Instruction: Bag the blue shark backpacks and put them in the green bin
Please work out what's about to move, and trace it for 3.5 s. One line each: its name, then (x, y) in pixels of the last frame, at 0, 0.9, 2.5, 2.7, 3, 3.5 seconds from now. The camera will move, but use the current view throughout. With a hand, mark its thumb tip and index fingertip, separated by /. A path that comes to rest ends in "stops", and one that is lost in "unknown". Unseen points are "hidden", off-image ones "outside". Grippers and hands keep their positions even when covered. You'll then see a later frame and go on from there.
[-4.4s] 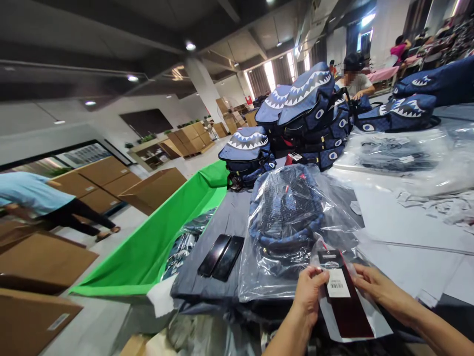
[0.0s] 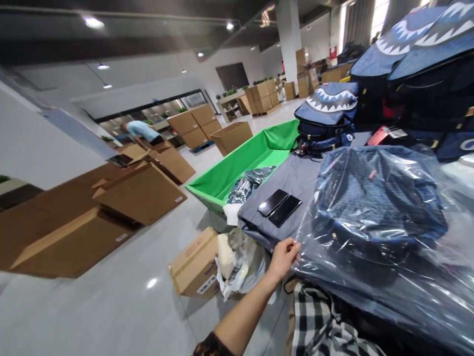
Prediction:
blue backpack in clear plastic bag: (378, 208) (370, 210) (361, 198) (355, 199) (363, 199) (375, 198)
left hand: (301, 241)/(295, 250) (293, 230)/(298, 239) (359, 233)/(341, 240) (357, 232)/(337, 238) unknown

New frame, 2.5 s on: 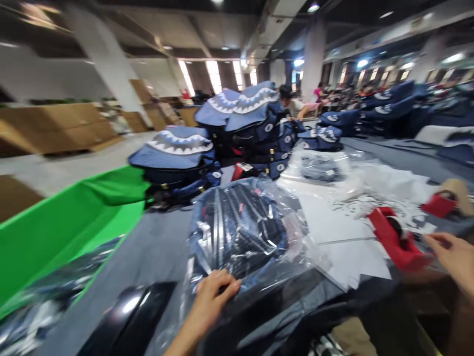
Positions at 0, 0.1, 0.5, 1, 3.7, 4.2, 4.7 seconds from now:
blue backpack in clear plastic bag: (241, 232) (236, 235) (242, 231) (250, 225) (241, 222) (266, 219) (266, 217)
strip of clear tape: hidden hidden (427, 238) (328, 261) hidden hidden hidden

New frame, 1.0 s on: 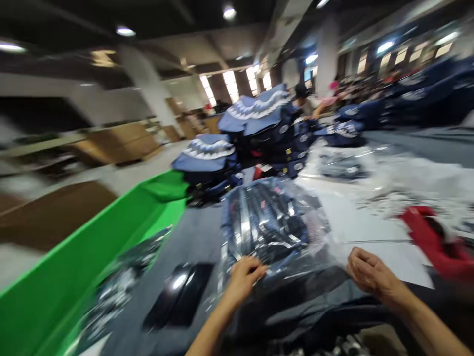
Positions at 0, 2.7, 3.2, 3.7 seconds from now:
blue backpack in clear plastic bag: (268, 225) (260, 222) (283, 219) (283, 217)
left hand: (268, 271)/(259, 286) (246, 276)/(241, 278) (244, 277)/(239, 281) (243, 277)/(237, 284)

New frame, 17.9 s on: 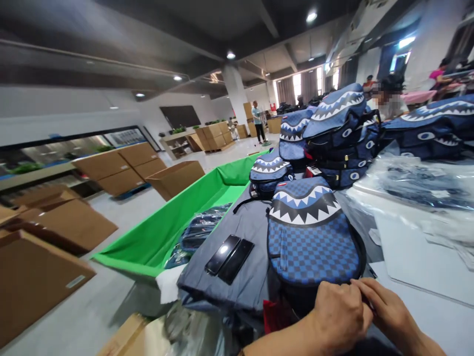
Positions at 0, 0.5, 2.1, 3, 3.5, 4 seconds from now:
blue checkered shark backpack: (311, 235) (324, 261) (318, 235) (320, 239) (319, 239) (299, 254)
left hand: (364, 307)/(356, 301) (349, 317)/(345, 302) (356, 323)/(353, 318) (360, 333)/(346, 336) (289, 260)/(279, 245) (268, 323)/(269, 320)
right hand: (365, 301)/(349, 283) (365, 224)/(362, 230) (328, 315)/(326, 322) (383, 296)/(371, 283) (357, 300)/(365, 309) (262, 305)/(262, 317)

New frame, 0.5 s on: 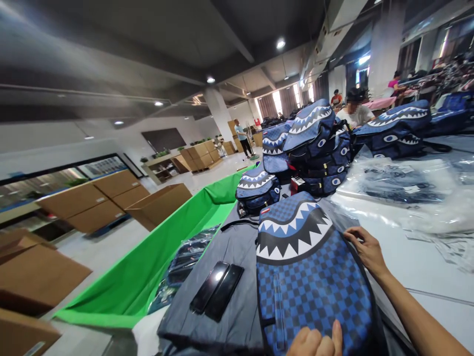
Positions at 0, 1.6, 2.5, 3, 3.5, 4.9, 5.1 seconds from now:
blue checkered shark backpack: (311, 272) (305, 245) (303, 250) (303, 250) (269, 277) stops
translucent white tag sleeve: hidden hidden hidden hidden hidden (430, 330) outside
left hand: (338, 330)/(335, 314) (351, 333)/(348, 328) (348, 347)/(337, 353) (276, 277)/(267, 262) (262, 354)/(265, 349) outside/(384, 302) outside
right hand: (345, 228)/(345, 233) (323, 331)/(323, 338) (369, 299)/(357, 287) (343, 310)/(354, 318) (251, 335)/(252, 349) (425, 323)/(430, 325) unknown

